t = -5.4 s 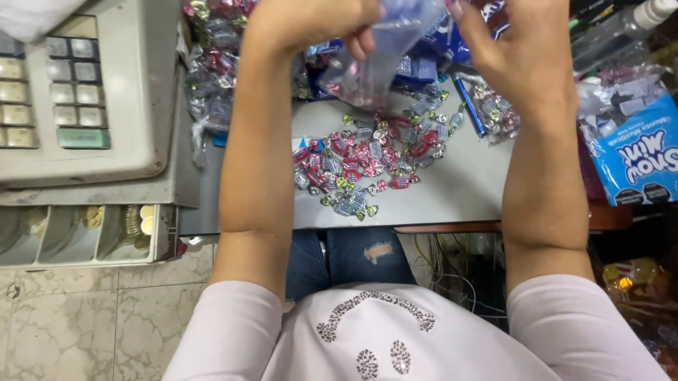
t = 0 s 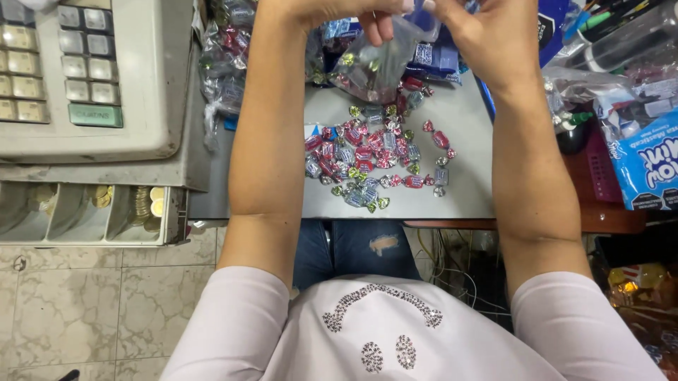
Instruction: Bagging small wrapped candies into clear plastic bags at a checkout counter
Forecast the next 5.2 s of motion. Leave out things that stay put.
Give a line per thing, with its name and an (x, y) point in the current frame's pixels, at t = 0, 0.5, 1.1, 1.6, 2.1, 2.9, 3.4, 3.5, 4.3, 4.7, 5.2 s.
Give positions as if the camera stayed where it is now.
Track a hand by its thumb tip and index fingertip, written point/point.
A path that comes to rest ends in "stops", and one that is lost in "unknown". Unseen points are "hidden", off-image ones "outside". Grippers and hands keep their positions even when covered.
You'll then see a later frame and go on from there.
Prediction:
clear plastic bag of candies: (376, 61) (378, 62) (380, 62) (376, 65) (377, 66) (382, 59) (377, 56) (372, 49) (437, 18) (443, 69) (285, 173)
bunch of red and grey wrapped candies: (441, 155) (441, 155) (470, 110) hidden hidden hidden hidden hidden hidden hidden hidden
small bunch of red wrapped candies: (413, 181) (413, 181) (413, 181) (413, 181) (418, 165) outside hidden hidden hidden hidden hidden

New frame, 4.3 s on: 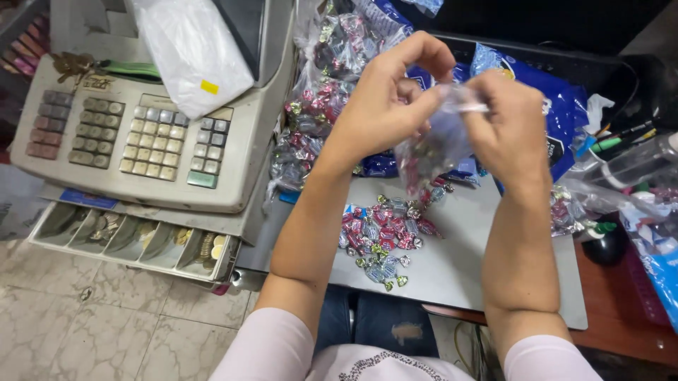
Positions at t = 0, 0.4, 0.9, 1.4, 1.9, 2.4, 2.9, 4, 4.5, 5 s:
clear plastic bag of candies: (432, 146) (437, 178) (315, 239) (337, 271) (381, 363) (384, 350) (376, 353) outside (377, 315) (353, 62)
left hand: (438, 94)/(446, 85) (410, 117)/(488, 153) (350, 250)/(355, 269) (359, 312)/(368, 317) (378, 340)/(387, 340) (376, 331)/(388, 326) (376, 342)/(375, 340) (392, 357)/(389, 360) (343, 316)/(338, 294) (295, 295)/(297, 285)
right hand: (467, 102)/(468, 109) (436, 160)/(456, 174) (431, 290)/(443, 313) (388, 332)/(382, 325) (403, 331)/(396, 329) (384, 335)/(389, 322) (384, 342)/(385, 343) (402, 327)/(398, 331) (374, 338)/(356, 298) (364, 85)/(360, 46)

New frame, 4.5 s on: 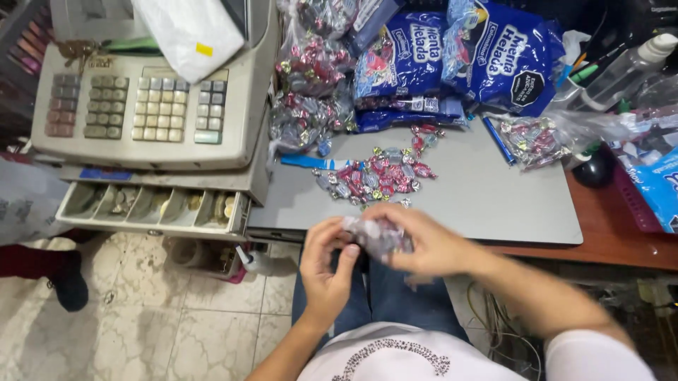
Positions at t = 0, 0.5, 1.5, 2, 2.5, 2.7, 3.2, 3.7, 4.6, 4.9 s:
clear plastic bag of candies: (381, 239) (333, 22) hidden hidden hidden hidden hidden hidden hidden hidden
empty clear plastic bag: (593, 129) (593, 129) (593, 129) (593, 129) (586, 124) (565, 138) (409, 259) (393, 255) (346, 256) (380, 236)
left hand: (351, 245)/(345, 226) (305, 238)/(306, 228) unknown
right hand: (381, 258)/(361, 226) (346, 44)/(338, 6) (478, 235)/(474, 218) (474, 244)/(470, 228) (598, 137)/(598, 116) (549, 171)/(537, 157) (432, 240)/(435, 254) (451, 250)/(455, 236) (379, 302)/(391, 273) (424, 255)/(429, 241)

